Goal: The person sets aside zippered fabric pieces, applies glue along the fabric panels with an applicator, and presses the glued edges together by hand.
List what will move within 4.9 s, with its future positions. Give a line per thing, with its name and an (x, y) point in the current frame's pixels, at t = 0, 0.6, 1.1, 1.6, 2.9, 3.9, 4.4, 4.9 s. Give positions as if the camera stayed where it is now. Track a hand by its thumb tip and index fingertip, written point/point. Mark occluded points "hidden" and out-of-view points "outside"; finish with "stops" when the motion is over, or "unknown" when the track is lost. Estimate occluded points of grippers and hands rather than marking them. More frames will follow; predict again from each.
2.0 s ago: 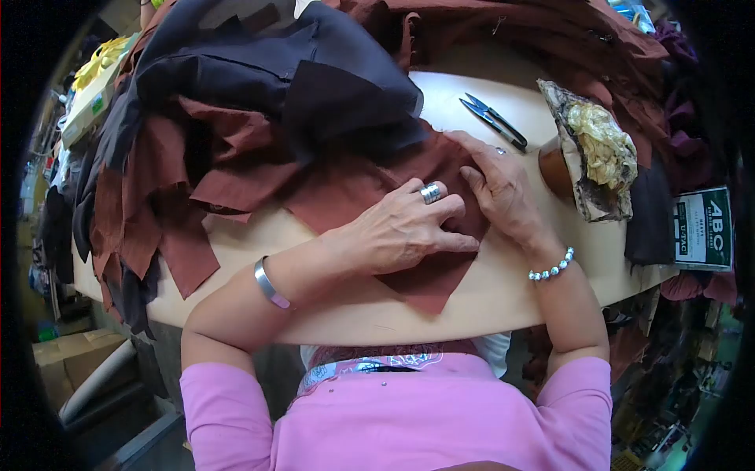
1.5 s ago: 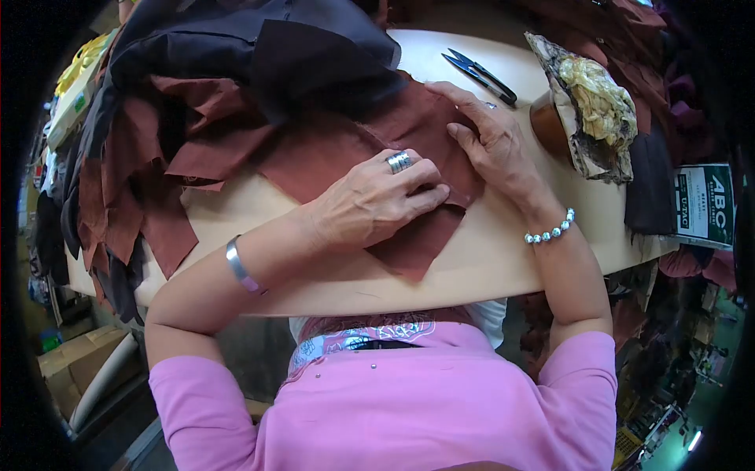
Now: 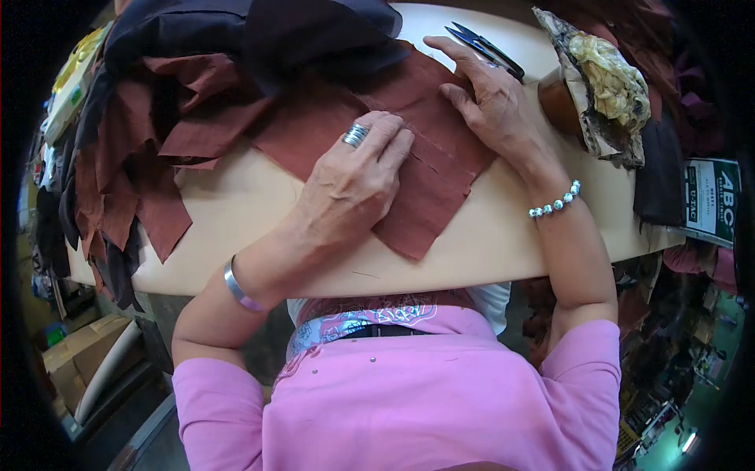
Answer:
left hand: (392, 169)/(408, 135) (389, 173)/(411, 138) (382, 151)/(393, 123) (374, 168)/(409, 142) (349, 130)/(373, 103) (330, 94)/(339, 82) (328, 117)/(356, 97) (324, 127)/(367, 104)
right hand: (455, 88)/(431, 45) (440, 149)/(432, 51) (437, 92)/(424, 29) (442, 81)/(417, 28) (432, 136)/(408, 44) (409, 52)/(386, 5) stops

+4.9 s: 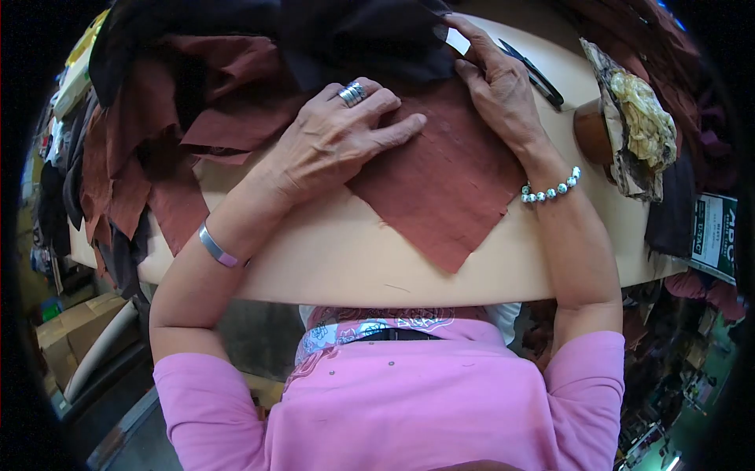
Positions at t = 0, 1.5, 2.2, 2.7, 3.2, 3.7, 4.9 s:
rust-brown fabric piece with dark lining: (419, 139) (388, 123) (387, 124) (385, 126) (382, 127) (383, 127) (389, 121)
left hand: (369, 133)/(417, 115) (329, 65)/(322, 48) (326, 61)/(325, 43) (325, 57)/(326, 41) (322, 56)/(325, 39) (324, 58)/(330, 38) (349, 52)/(327, 42)
right hand: (459, 63)/(446, 16) (421, 121)/(381, 100) (425, 108)/(377, 79) (424, 109)/(379, 80) (410, 106)/(369, 82) (399, 113)/(355, 90) (437, 169)/(420, 144)

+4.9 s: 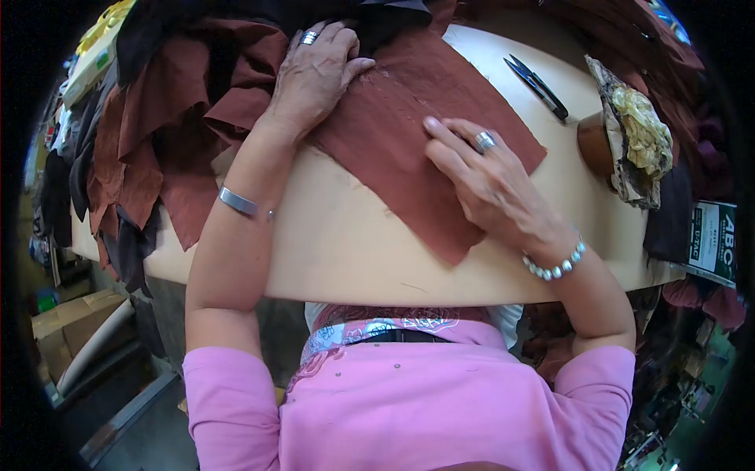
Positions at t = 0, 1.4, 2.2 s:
rust-brown fabric piece with dark lining: (407, 127) (405, 103) (423, 112)
left hand: (370, 60)/(349, 48) (347, 112)/(359, 117) (369, 149)/(374, 144)
right hand: (451, 174)/(436, 150) (476, 23)/outside (480, 11)/outside

